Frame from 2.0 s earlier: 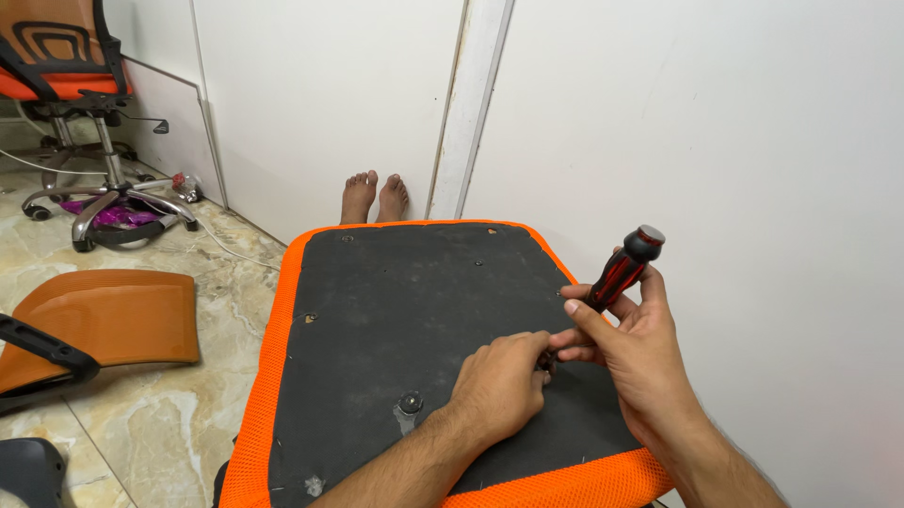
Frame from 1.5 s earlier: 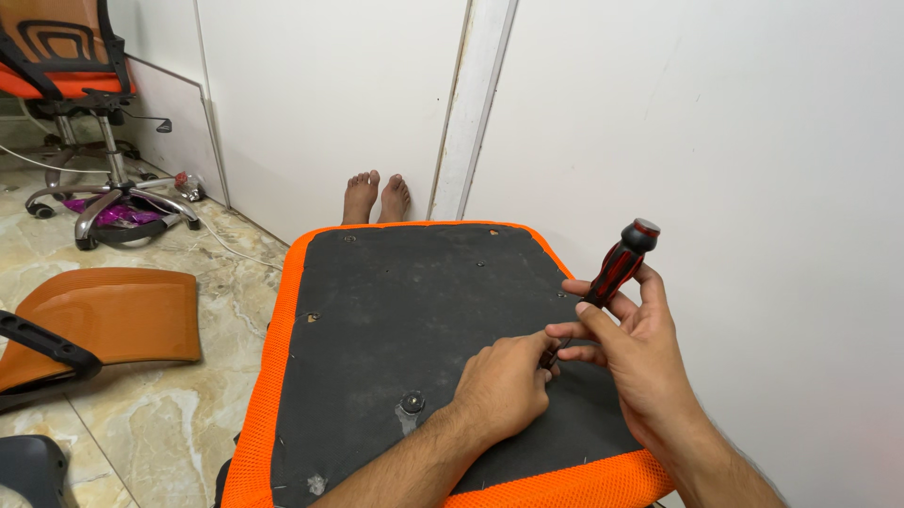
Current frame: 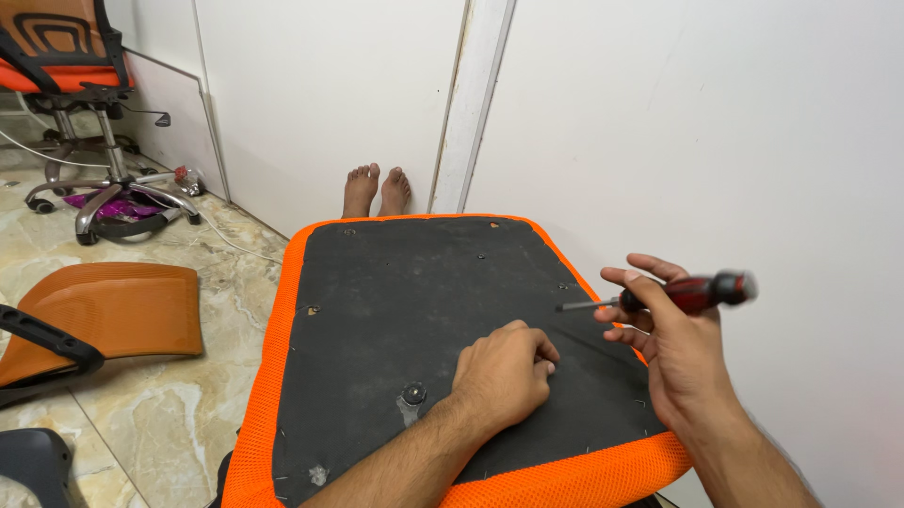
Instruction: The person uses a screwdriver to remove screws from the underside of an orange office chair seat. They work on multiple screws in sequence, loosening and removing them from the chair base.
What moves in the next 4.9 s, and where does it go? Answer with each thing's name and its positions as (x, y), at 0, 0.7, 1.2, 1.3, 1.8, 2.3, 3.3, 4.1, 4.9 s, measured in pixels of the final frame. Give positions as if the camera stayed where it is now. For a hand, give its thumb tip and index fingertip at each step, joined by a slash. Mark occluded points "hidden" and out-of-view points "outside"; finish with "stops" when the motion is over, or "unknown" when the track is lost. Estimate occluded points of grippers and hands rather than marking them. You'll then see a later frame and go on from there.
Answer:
red and black screwdriver: (672, 295) (608, 330) (600, 340) (595, 341) (591, 344) (621, 333) (659, 323) (650, 322) (635, 320)
right hand: (633, 278)/(633, 264) (573, 325)/(568, 312) (564, 339)/(561, 318) (558, 345)/(557, 319) (559, 351)/(557, 325) (581, 322)/(589, 300) (621, 299)/(625, 289) (600, 306)/(616, 293) (585, 303)/(604, 287)

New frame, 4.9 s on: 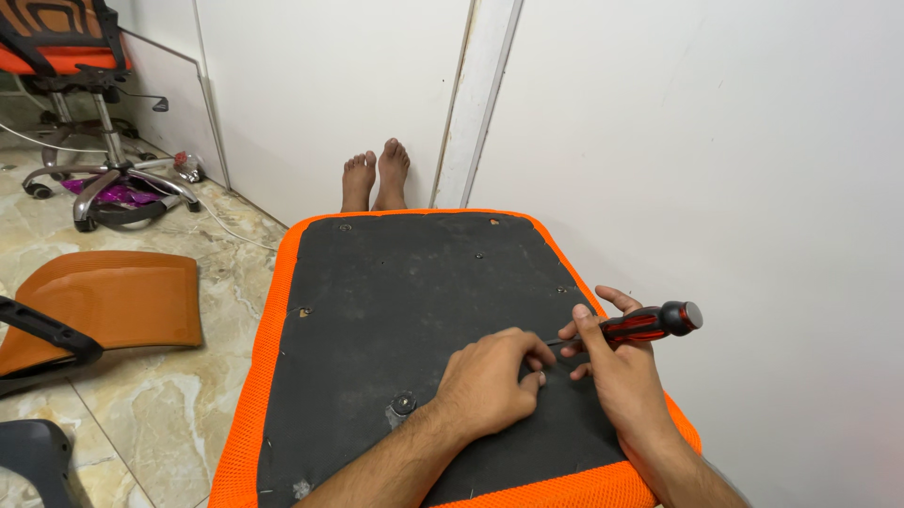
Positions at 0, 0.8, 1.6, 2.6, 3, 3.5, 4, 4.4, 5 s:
red and black screwdriver: (630, 327) (652, 334) (644, 323) (587, 280) (582, 277) (599, 278) (619, 284) (602, 283) (585, 277)
left hand: (539, 381)/(545, 367) (539, 387)/(540, 373) (538, 404)/(534, 385) (551, 383)/(546, 368) (552, 379)/(548, 369) (505, 342)/(531, 321) (540, 387)/(547, 370) (537, 383)/(546, 366) (546, 383)/(541, 367)
right hand: (580, 310)/(600, 292) (605, 305)/(611, 294) (604, 301)/(609, 289) (569, 314)/(576, 290) (569, 311)/(571, 293) (575, 310)/(582, 290) (596, 304)/(593, 282) (576, 307)/(585, 287) (570, 310)/(576, 292)

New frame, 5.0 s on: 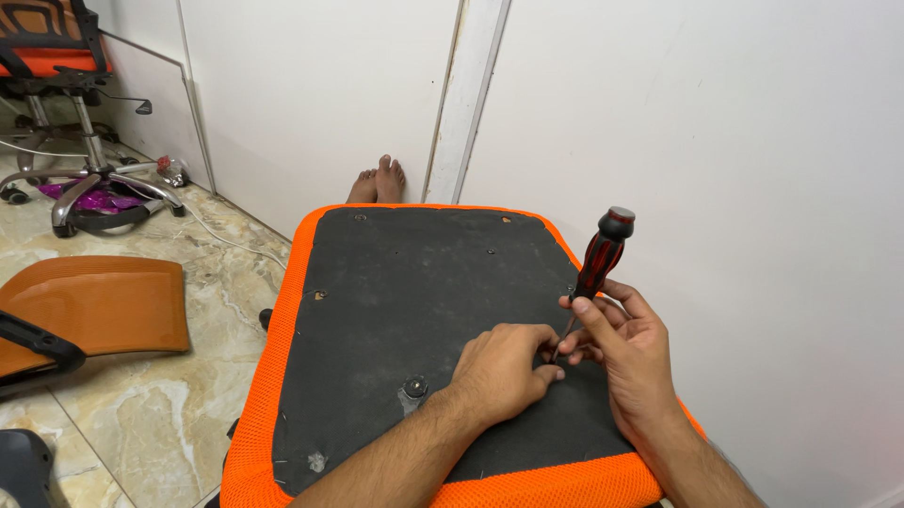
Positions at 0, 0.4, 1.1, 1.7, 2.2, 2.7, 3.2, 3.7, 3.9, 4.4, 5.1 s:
left hand: (558, 374)/(551, 360) (556, 372)/(552, 357) (548, 379)/(546, 365) (549, 371)/(550, 364) (544, 372)/(547, 365) (551, 369)/(549, 366) (552, 374)/(550, 360) (551, 372)/(550, 360) (546, 374)/(550, 363) (556, 373)/(547, 362) (548, 358)/(548, 357)

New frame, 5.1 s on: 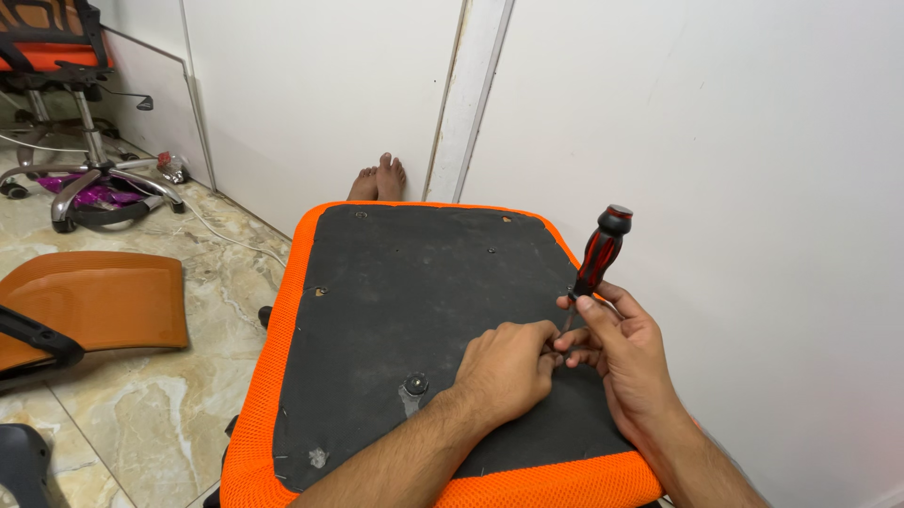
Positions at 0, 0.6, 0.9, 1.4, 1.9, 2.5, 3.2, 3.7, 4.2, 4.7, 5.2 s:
red and black screwdriver: (593, 264) (591, 267) (555, 262) (563, 265) (565, 261) (569, 259) (599, 268) (597, 266) (593, 268) (613, 275) (615, 275)
left hand: (550, 357)/(549, 357) (555, 353)/(551, 353) (550, 347)/(553, 348) (549, 351)/(551, 352) (552, 351)/(553, 349) (553, 349)/(557, 344) (557, 351)/(552, 359) (566, 358)/(556, 360) (555, 370)/(550, 359) (546, 378)/(552, 364) (556, 381)/(551, 364)
right hand: (586, 302)/(577, 288) (579, 313)/(579, 293) (821, 238)/(828, 203) (689, 267)/(704, 220) (695, 267)/(725, 208) (669, 279)/(712, 211) (584, 317)/(572, 281) (581, 294)/(584, 280) (591, 299)/(585, 285) (594, 302)/(587, 286) (595, 301)/(592, 278)

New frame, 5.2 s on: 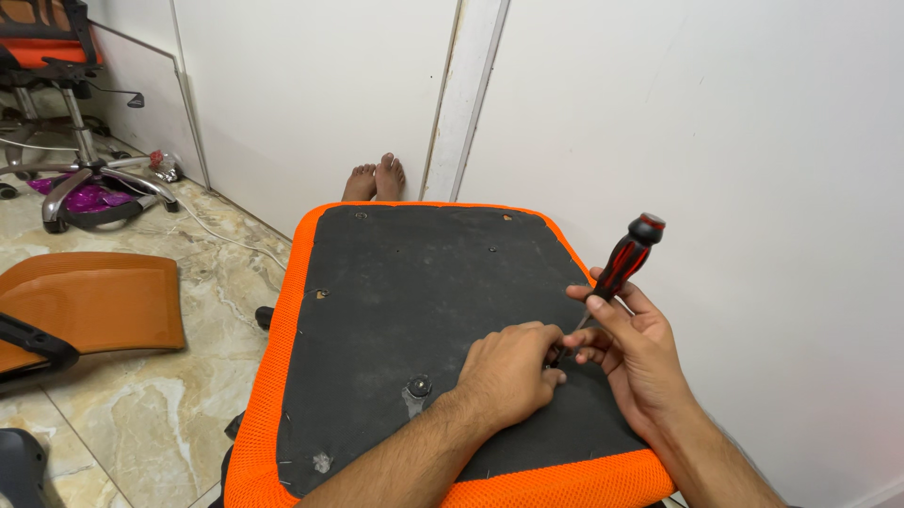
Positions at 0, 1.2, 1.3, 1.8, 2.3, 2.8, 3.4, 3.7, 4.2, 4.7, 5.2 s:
red and black screwdriver: (614, 274) (655, 308) (656, 308) (659, 307) (663, 306) (653, 304) (637, 295) (628, 288) (627, 292) (621, 284) (645, 302)
left hand: (556, 379)/(551, 363) (549, 375)/(557, 342) (536, 375)/(559, 340) (552, 379)/(550, 345) (541, 378)/(564, 358) (550, 384)/(554, 347) (545, 373)/(556, 356) (553, 374)/(550, 358) (553, 376)/(548, 356) (549, 378)/(549, 358) (544, 370)/(548, 333)
right hand: (595, 300)/(591, 277) (616, 299)/(606, 294) (615, 298)/(605, 293) (620, 293)/(610, 295) (637, 288)/(615, 289) (626, 289)/(608, 288) (610, 299)/(602, 278) (598, 304)/(607, 268) (583, 305)/(605, 267) (592, 306)/(605, 266) (608, 292)/(602, 272)

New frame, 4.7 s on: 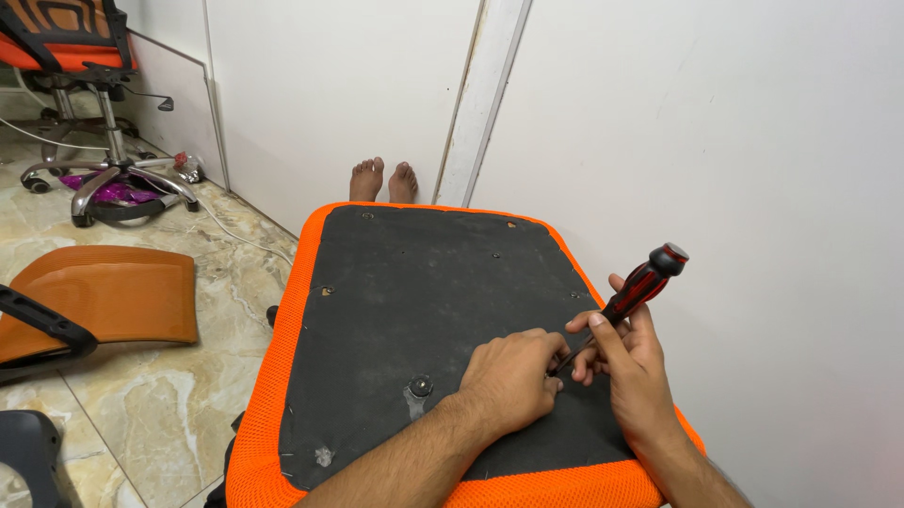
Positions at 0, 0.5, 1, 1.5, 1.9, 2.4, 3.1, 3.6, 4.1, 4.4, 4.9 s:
red and black screwdriver: (629, 296) (652, 315) (638, 316) (601, 351) (592, 342) (587, 350) (632, 338) (610, 344) (607, 345) (610, 347) (610, 354)
long black screw: hidden hidden (509, 387) (558, 341) (558, 332) (572, 334) (588, 337) (571, 351) (566, 356) (569, 356) hidden
left hand: (554, 387)/(554, 367) (549, 379)/(554, 342) (511, 408)/(513, 386) (554, 353)/(552, 330) (560, 352)/(555, 327) (550, 357)/(546, 328) (446, 374)/(455, 309) (423, 389)/(445, 332) (506, 398)/(503, 364) (539, 394)/(520, 367) (559, 384)/(552, 370)
right hand: (599, 317)/(614, 278) (616, 304)/(611, 284) (628, 300)/(591, 308) (577, 331)/(599, 318) (566, 335)/(568, 302) (558, 347)/(563, 319) (608, 320)/(637, 307) (585, 327)/(604, 313) (582, 331)/(604, 311) (583, 328)/(608, 313) (586, 333)/(604, 322)

